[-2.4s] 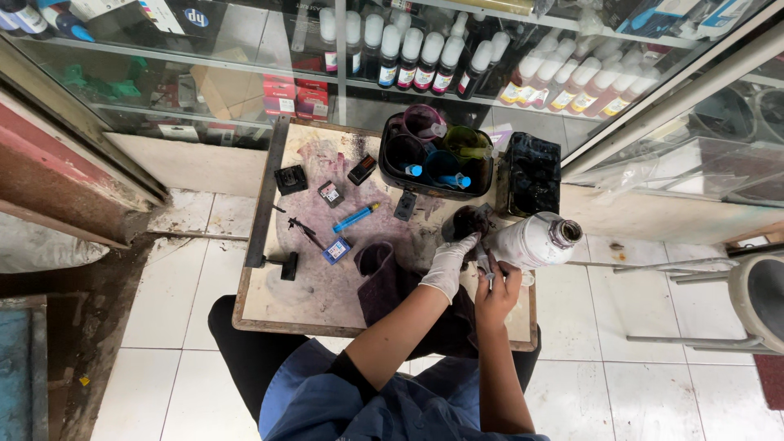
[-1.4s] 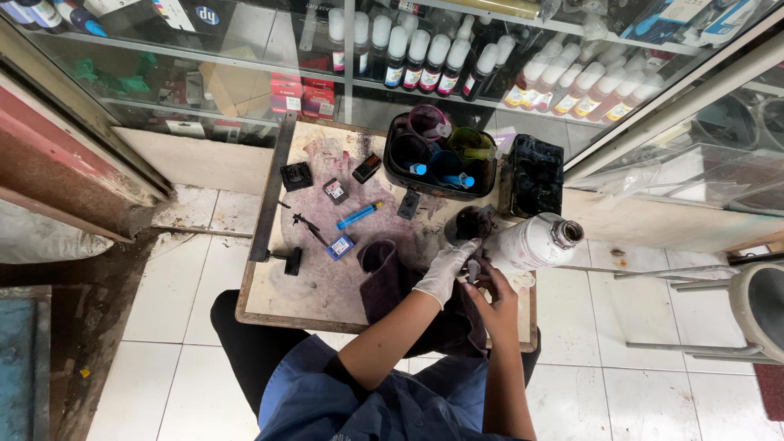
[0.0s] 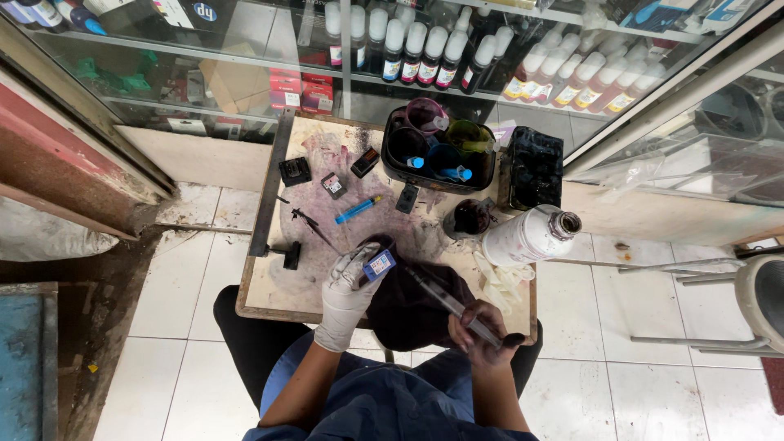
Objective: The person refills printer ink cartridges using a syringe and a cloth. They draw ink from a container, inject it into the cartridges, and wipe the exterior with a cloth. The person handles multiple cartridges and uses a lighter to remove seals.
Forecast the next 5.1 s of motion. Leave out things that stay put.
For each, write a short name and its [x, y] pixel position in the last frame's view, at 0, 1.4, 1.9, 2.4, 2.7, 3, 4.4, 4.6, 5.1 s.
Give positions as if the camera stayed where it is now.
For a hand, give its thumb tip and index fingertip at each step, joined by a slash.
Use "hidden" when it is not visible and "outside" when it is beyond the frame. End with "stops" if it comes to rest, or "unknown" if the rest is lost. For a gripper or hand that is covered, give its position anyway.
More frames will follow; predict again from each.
large clear syringe: [459, 310] [453, 308] [449, 307] [449, 308] [449, 308] [448, 309] [456, 279] [443, 259] [437, 242]
left hand: [384, 265]/[376, 248] [379, 267]/[373, 252] [380, 269]/[374, 254] [381, 269]/[375, 256] [381, 269]/[375, 254] [382, 268]/[375, 254] [383, 266]/[371, 253] [376, 268]/[360, 250] [380, 265]/[362, 249]
right hand: [521, 340]/[463, 323] [513, 327]/[464, 309] [507, 330]/[468, 313] [502, 331]/[459, 317] [501, 331]/[460, 315] [500, 331]/[455, 320] [493, 301]/[465, 291] [465, 267]/[455, 264] [389, 286]/[396, 276]

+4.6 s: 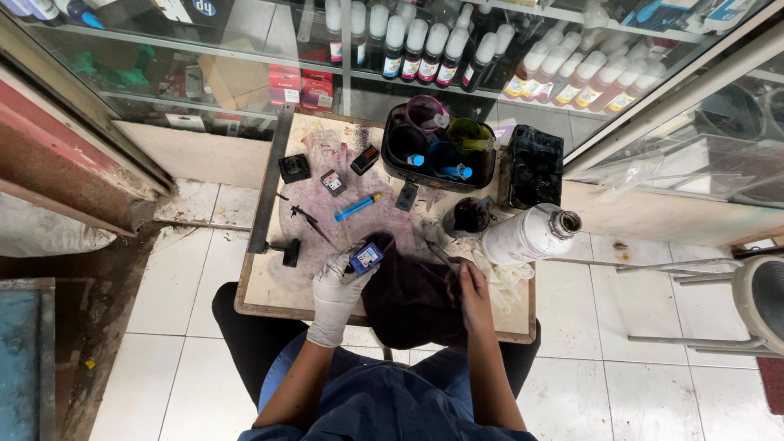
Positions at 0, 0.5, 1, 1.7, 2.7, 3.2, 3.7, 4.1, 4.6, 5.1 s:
large clear syringe: [442, 257] [438, 239] stops
blue-topped ink cartridge: [366, 257] [369, 257] [382, 267] [387, 272] [325, 213] [324, 200] [325, 208] stops
dark purple cloth: [410, 298] [417, 298] [414, 292] [415, 291] [408, 281] [403, 283] [401, 290] stops
black ink cartridge with white label: [333, 183] [333, 183] [333, 183] [333, 183] [333, 183] [333, 183] [332, 182] [352, 202] [407, 252] [413, 276]
black cartridge clip: [290, 252] [290, 252] [290, 252] [290, 252] [290, 252] [290, 252] [290, 252] [293, 253] [333, 250] [384, 260]
left hand: [375, 266]/[359, 248] [380, 263]/[361, 247] [388, 274]/[381, 257] [391, 276]/[386, 262] [328, 223]/[313, 207] [331, 210]/[306, 197] [277, 261]/[273, 222] [281, 256]/[275, 238] [324, 246]/[311, 231] [394, 267]/[391, 241]
right hand: [464, 265]/[454, 262] [389, 283]/[395, 274] [393, 261]/[410, 246] [400, 263]/[404, 248] [438, 269]/[456, 254] [382, 274]/[378, 257] [343, 205]/[326, 182] [364, 207]/[371, 176] [416, 254]/[413, 239] [399, 283]/[405, 260]

